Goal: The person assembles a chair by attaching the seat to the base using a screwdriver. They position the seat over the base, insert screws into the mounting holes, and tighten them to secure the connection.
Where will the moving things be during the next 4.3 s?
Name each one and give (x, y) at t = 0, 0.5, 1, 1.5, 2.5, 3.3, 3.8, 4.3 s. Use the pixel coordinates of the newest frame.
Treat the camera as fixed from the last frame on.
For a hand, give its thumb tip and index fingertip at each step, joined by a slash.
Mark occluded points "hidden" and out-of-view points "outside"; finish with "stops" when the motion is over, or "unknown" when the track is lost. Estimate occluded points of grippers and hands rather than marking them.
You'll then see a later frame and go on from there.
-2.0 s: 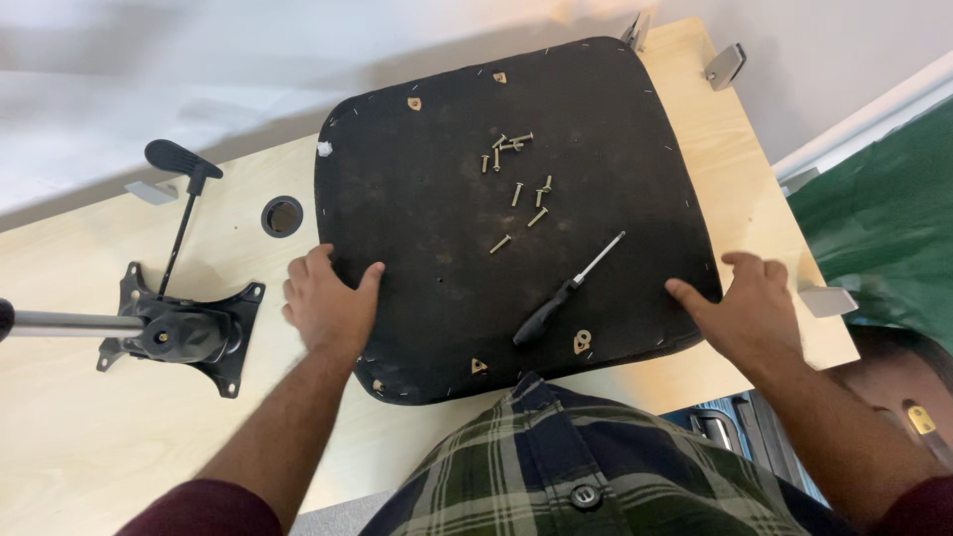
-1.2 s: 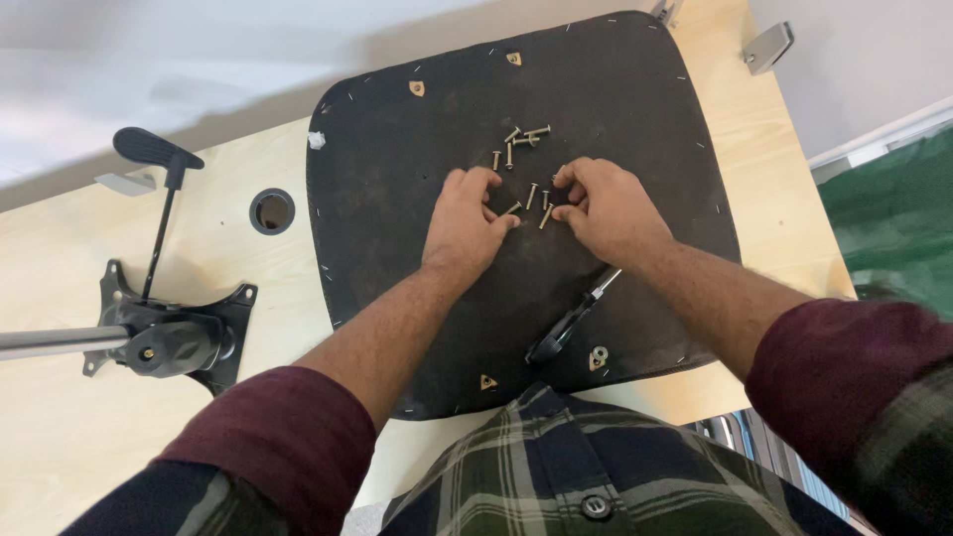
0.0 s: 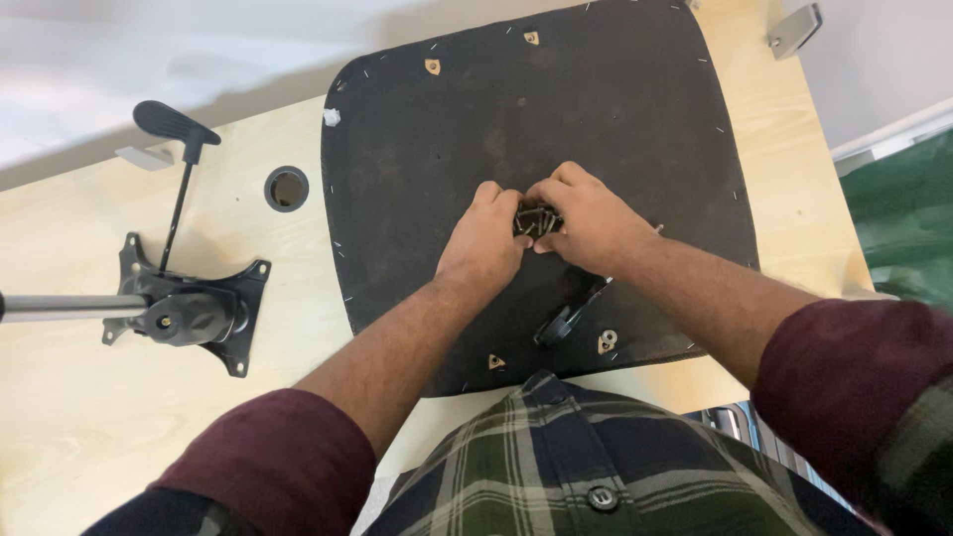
bunch of metal screws: (536, 222) (471, 292) (447, 316) (424, 318) stops
black wheeled chair base with gas lift and mounting plate: (63, 307) (63, 307) (63, 307) (63, 307) outside outside (279, 52) (494, 61)
left hand: (527, 242)/(519, 210) (474, 299)/(467, 274) (456, 321)/(448, 285) (396, 337)/(368, 306) outside outside unknown
right hand: (539, 250)/(529, 203) (488, 310)/(480, 269) (471, 329)/(459, 287) (540, 285)/(550, 247) (7, 166)/(107, 107) (183, 72)/(240, 72) (450, 33)/(472, 35) (643, 64)/(651, 65)

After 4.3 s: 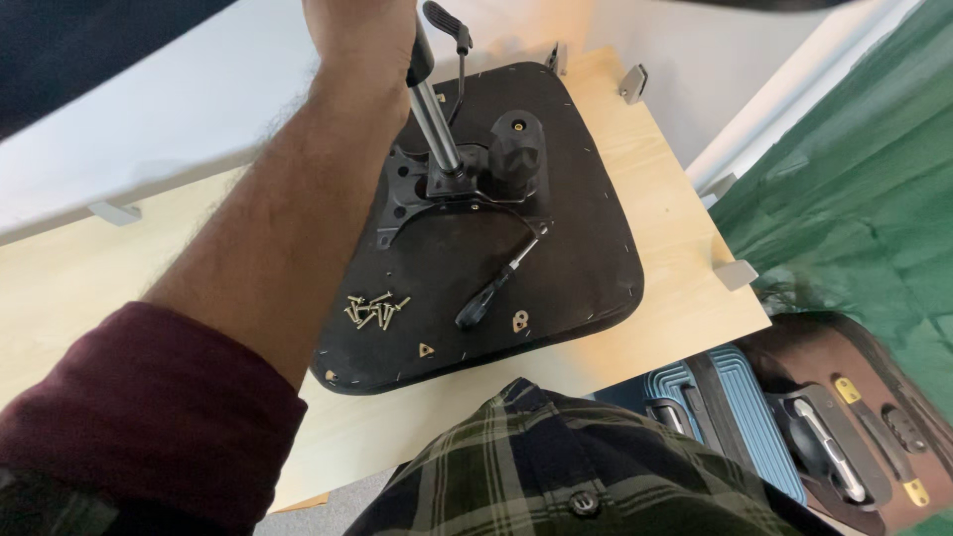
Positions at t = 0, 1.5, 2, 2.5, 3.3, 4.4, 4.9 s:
black wheeled chair base with gas lift and mounting plate: (420, 71) (452, 92) (456, 85) (442, 76) (442, 101) (447, 106) (451, 109)
left hand: outside (396, 307)/(379, 263) (400, 301)/(386, 259) (400, 298)/(386, 247) (399, 288)/(386, 247) (411, 290)/(381, 254) (416, 273)/(383, 259)
right hand: (563, 71)/(572, 73) (428, 140)/(453, 109) (423, 116)/(448, 98) (406, 105)/(413, 67) (404, 132)/(416, 91) (533, 247)/(569, 211) (547, 252)/(573, 212)

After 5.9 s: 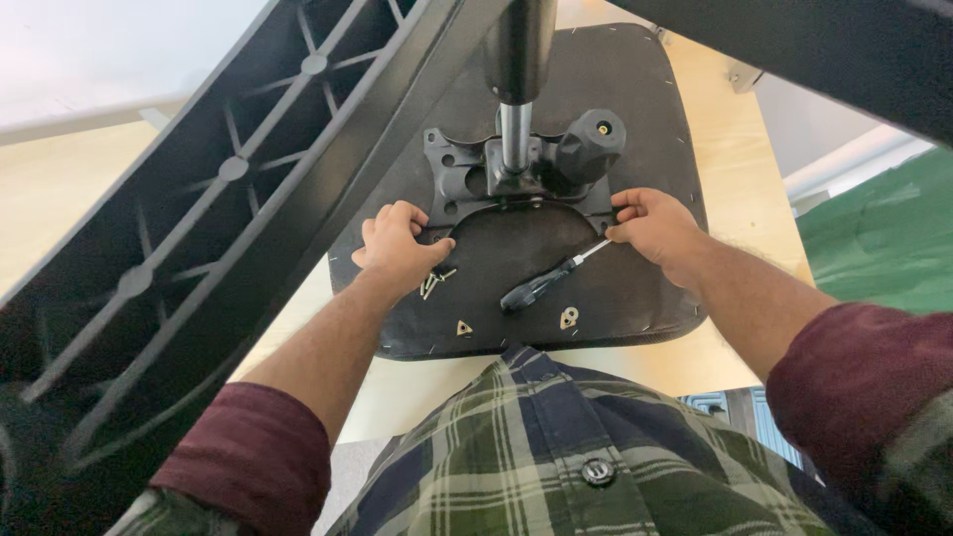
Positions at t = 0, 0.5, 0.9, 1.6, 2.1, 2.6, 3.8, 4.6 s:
black-handled screwdriver: (554, 275) (554, 275) (554, 275) (554, 275) (557, 273) (551, 275) (519, 181) (495, 172)
single metal screw: hidden hidden hidden hidden hidden (414, 240) (436, 239) (442, 237)
left hand: (447, 250)/(423, 226) (455, 247)/(428, 227) (455, 249)/(431, 228) (448, 272)/(438, 260) (450, 267)/(446, 264) (414, 242)/(410, 236) (439, 246)/(434, 215) (441, 247)/(435, 225)
right hand: (608, 237)/(612, 205) (598, 244)/(622, 203) (600, 239)/(623, 201) (611, 288)/(598, 263) (596, 284)/(583, 256) (593, 270)/(588, 264) (486, 193)/(496, 192) (472, 187)/(484, 171)

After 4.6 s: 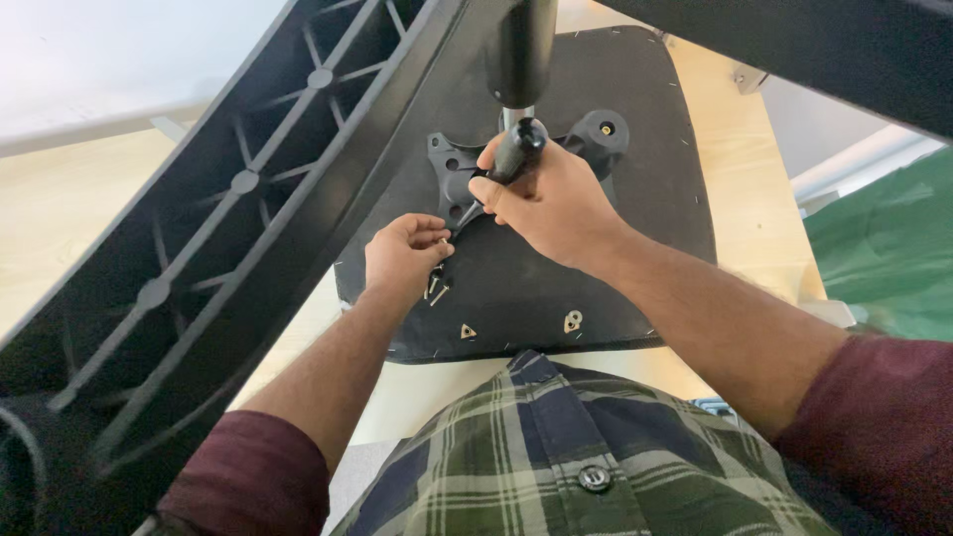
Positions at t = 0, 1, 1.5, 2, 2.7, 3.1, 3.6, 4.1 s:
black wheeled chair base with gas lift and mounting plate: (520, 83) (520, 83) (520, 83) (520, 83) (526, 73) (549, 75) (566, 80) (566, 80)
black-handled screwdriver: (499, 174) (454, 196) (442, 199) (447, 209) (457, 199) (480, 201) (492, 215) (502, 184)
single metal screw: (447, 240) (446, 241) (446, 245) (440, 245) (440, 245) (440, 245) (475, 253) hidden
left hand: (446, 249)/(440, 227) (451, 253)/(443, 231) (442, 250)/(442, 238) (406, 191)/(363, 141) (410, 130)/(319, 14) (410, 141)/(391, 120) (473, 270)/(466, 246) (500, 242)/(488, 229)
right hand: (476, 189)/(488, 172) (450, 226)/(441, 160) (420, 211)/(440, 188) (435, 196)/(442, 170) (444, 194)/(445, 159) (473, 173)/(482, 158) (468, 183)/(508, 183) (476, 181)/(508, 164)

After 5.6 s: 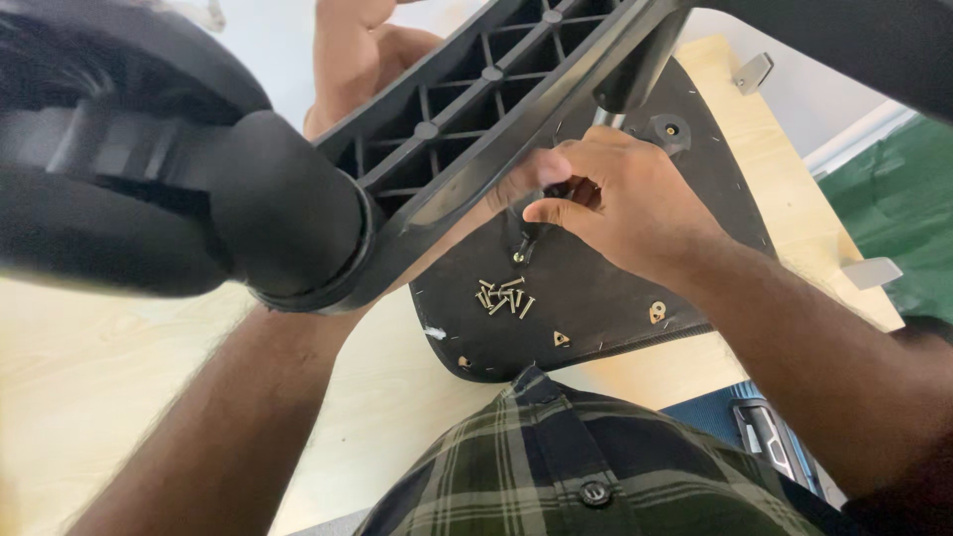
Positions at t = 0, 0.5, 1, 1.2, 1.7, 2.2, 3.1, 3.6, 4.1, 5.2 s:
black-handled screwdriver: (539, 219) (537, 208) (546, 203) (554, 195) (553, 205) (549, 204) stops
left hand: (533, 169)/(458, 51) (496, 124)/(482, 91) (485, 90)/(474, 86) (542, 154)/(521, 146) (571, 185)/(533, 163) (562, 175)/(533, 167) (566, 189)/(533, 179) (563, 183)/(539, 165) (557, 181)/(546, 154) (558, 179)/(545, 146)
right hand: (536, 212)/(566, 185) (554, 193)/(521, 162) (533, 206)/(568, 179) (531, 211)/(588, 191) (542, 223)/(540, 170) (533, 233)/(543, 157) (535, 216)/(562, 186) (546, 215)/(549, 178) (541, 220)/(533, 170) (544, 218)/(543, 179)

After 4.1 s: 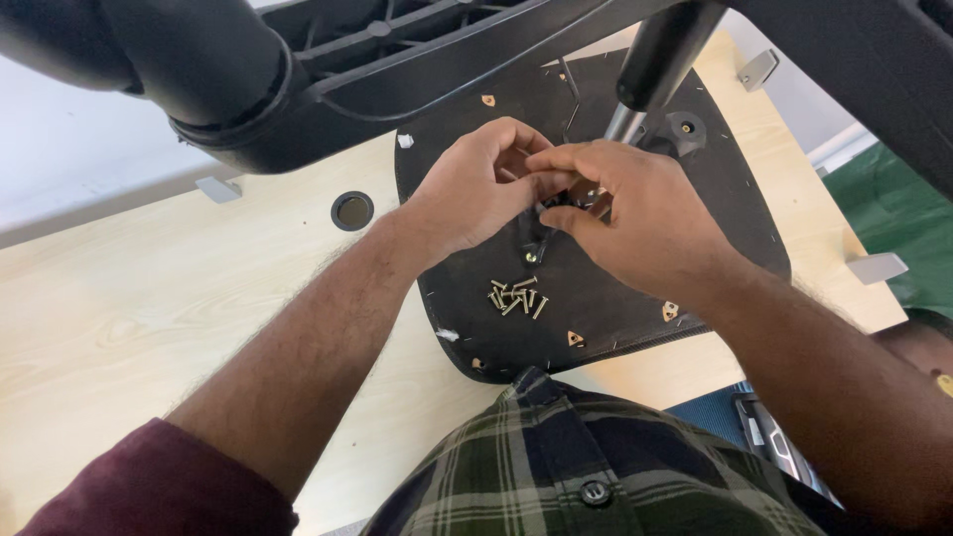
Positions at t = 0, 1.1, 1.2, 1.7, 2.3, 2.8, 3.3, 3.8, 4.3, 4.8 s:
left hand: (560, 182)/(549, 156) (561, 180)/(548, 148) (564, 187)/(542, 162) (570, 195)/(535, 183) (573, 200)/(544, 175) (572, 188)/(558, 163) (568, 194)/(552, 146) (547, 180)/(541, 142) (564, 199)/(549, 164) (573, 206)/(550, 175)
right hand: (544, 221)/(536, 171) (547, 219)/(546, 181) (542, 221)/(566, 187) (537, 220)/(553, 190) (541, 231)/(560, 192) (549, 228)/(565, 190) (543, 223)/(544, 182) (553, 231)/(540, 160) (541, 228)/(572, 190) (536, 232)/(568, 205)

